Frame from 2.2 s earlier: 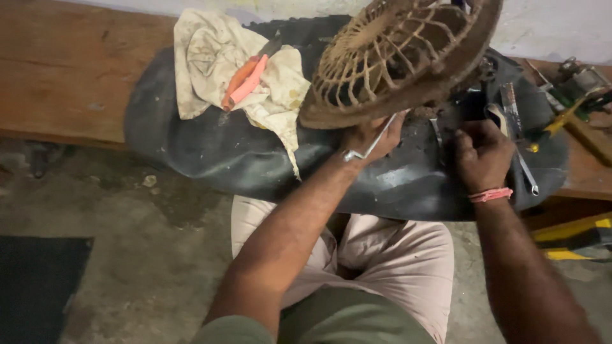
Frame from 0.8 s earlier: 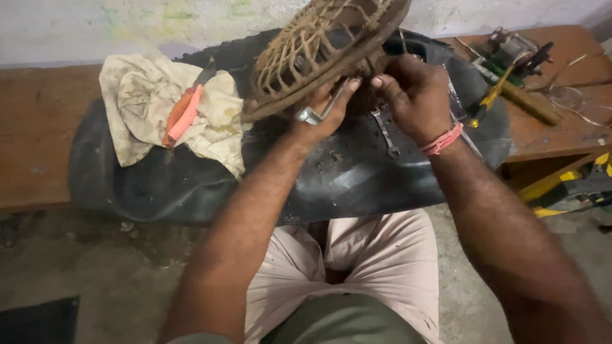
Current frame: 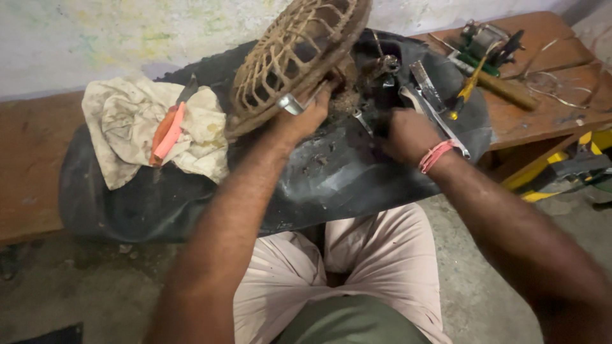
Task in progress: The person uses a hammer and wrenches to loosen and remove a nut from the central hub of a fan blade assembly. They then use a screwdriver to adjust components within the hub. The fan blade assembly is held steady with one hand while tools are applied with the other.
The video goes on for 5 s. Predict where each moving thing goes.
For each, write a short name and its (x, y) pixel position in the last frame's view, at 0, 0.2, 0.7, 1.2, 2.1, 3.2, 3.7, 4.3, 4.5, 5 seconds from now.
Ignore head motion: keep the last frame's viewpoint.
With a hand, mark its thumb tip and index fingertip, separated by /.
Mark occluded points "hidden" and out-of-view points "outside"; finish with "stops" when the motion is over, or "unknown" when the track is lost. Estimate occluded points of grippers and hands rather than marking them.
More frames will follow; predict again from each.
rusty caged fan assembly: (301, 59) (297, 58) (294, 62) (293, 62) (291, 68) (297, 65) stops
long silver offset ring wrench: (306, 99) (299, 97) (289, 103) (280, 109) (281, 119) (279, 179) (292, 191) (292, 185) (285, 178) (298, 136)
small steel combination wrench: (364, 124) (365, 122) (373, 110) (379, 97) (365, 85) (333, 127) (351, 126) (362, 116) (363, 112) (366, 117)
left hand: (330, 84)/(331, 64) (327, 81)/(328, 65) (321, 86)/(323, 72) (320, 87)/(320, 72) (319, 92)/(315, 71) (300, 204)/(288, 172) (287, 198)/(317, 178) (291, 176)/(293, 166) (307, 139)/(304, 125) (325, 102)/(318, 87)
right hand: (375, 136)/(378, 122) (388, 129)/(386, 116) (393, 125)/(383, 120) (384, 92)/(379, 95) (374, 72)/(371, 75) (327, 144)/(328, 136) (339, 130)/(340, 123) (356, 115)/(349, 114) (358, 113)/(348, 112) (362, 112)/(353, 109)

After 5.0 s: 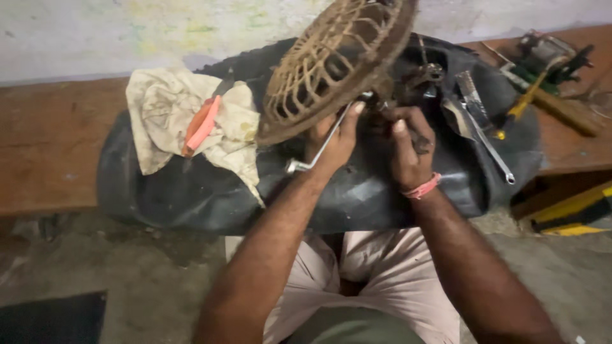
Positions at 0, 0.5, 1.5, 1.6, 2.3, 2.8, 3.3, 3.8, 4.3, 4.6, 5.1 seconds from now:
small steel combination wrench: (402, 126) (413, 125) (372, 117) (372, 127) (412, 85) (381, 137) (412, 85) (408, 115) (408, 82) (405, 82) (363, 145)
left hand: (359, 106)/(354, 90) (369, 105)/(368, 84) (359, 101)/(356, 78) (359, 100)/(352, 77) stops
right hand: (397, 120)/(388, 116) (408, 117)/(400, 112) (360, 150)/(362, 140) (360, 158)/(366, 148) (405, 78)/(399, 87) (384, 138)/(383, 133) (400, 78)/(395, 91) (405, 105)/(398, 110) (403, 73)/(388, 91) (395, 73)/(392, 87) (352, 164)/(355, 154)

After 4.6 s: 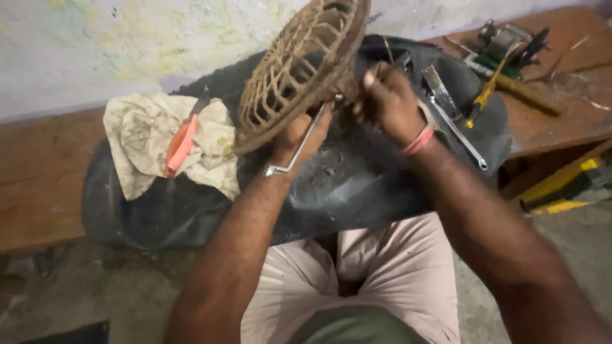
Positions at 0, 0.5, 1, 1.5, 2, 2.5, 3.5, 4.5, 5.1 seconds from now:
small steel combination wrench: (378, 81) (344, 147) (383, 82) (358, 132) (386, 85) (342, 157) (381, 82) (379, 87) (341, 128)
right hand: (367, 73)/(366, 87) (337, 166)/(338, 155) (380, 72)/(372, 88) (349, 158)/(347, 141) (403, 67)/(389, 77) (325, 166)/(332, 162) (375, 74)/(378, 83) (387, 60)/(375, 80) (335, 150)/(332, 139)

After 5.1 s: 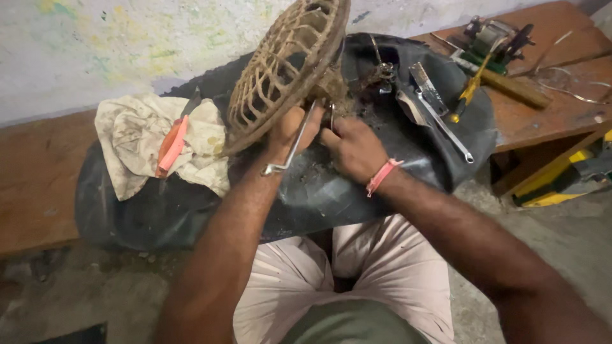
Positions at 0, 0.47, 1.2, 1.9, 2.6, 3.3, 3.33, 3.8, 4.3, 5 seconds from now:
small steel combination wrench: (333, 126) (380, 109) (375, 86) (373, 87) (340, 158) (366, 121) (367, 121) (381, 92) (367, 94) (377, 90)
right hand: (328, 148)/(325, 137) (364, 115)/(369, 112) (374, 73)/(362, 97) (356, 86)/(357, 97) (323, 167)/(328, 156) (359, 121)/(361, 108) (359, 122)/(362, 110) (385, 76)/(372, 90) (354, 86)/(359, 95) (376, 78)/(363, 89)

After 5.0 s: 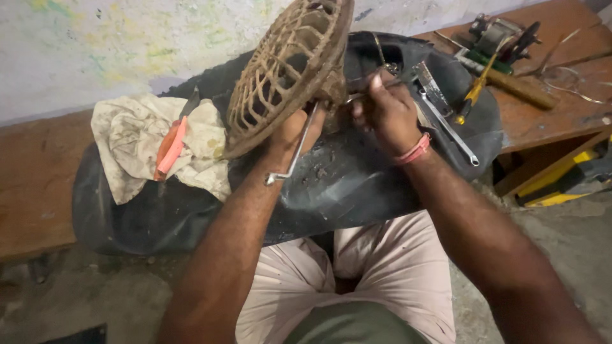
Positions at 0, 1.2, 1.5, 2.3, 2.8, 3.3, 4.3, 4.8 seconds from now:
long silver offset ring wrench: (301, 141) (296, 153) (295, 144) (298, 148) stops
small steel combination wrench: (379, 89) (338, 126) (325, 127) (373, 116) (380, 87) (365, 111) (384, 110) (370, 88)
left hand: (325, 105)/(318, 81) (321, 110)/(311, 87) (319, 110)/(309, 91) (322, 110)/(312, 84) (324, 111)/(316, 82) (325, 111)/(318, 86) (322, 111)/(315, 86) (322, 112)/(315, 90)
right hand: (378, 77)/(365, 88) (336, 129)/(336, 119) (325, 161)/(317, 147) (370, 111)/(370, 111) (381, 78)/(373, 86) (350, 108)/(353, 110) (397, 96)/(378, 106) (379, 70)/(362, 87)

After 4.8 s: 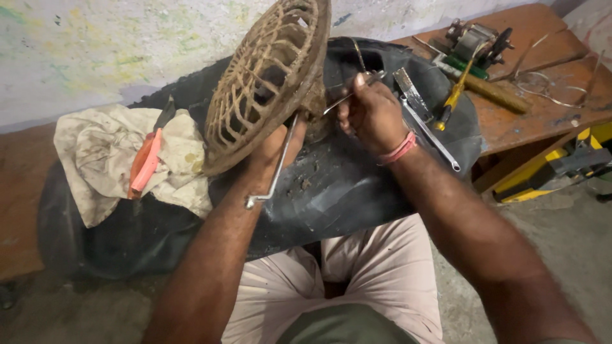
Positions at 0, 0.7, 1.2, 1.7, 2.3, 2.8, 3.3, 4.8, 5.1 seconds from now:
long silver offset ring wrench: (282, 158) (280, 154) (282, 153) (281, 156) (286, 155) (290, 157) (294, 151) hidden hidden
small steel combination wrench: (352, 93) (314, 133) (366, 99) (314, 135) (352, 137) (359, 94) (332, 137) (322, 155) (363, 101)
right hand: (360, 75)/(343, 91) (309, 168)/(307, 160) (378, 87)/(358, 95) (311, 167)/(306, 156) (353, 142)/(351, 130) (353, 85)/(349, 94) (327, 172)/(322, 157) (317, 178)/(313, 169) (382, 83)/(364, 93)

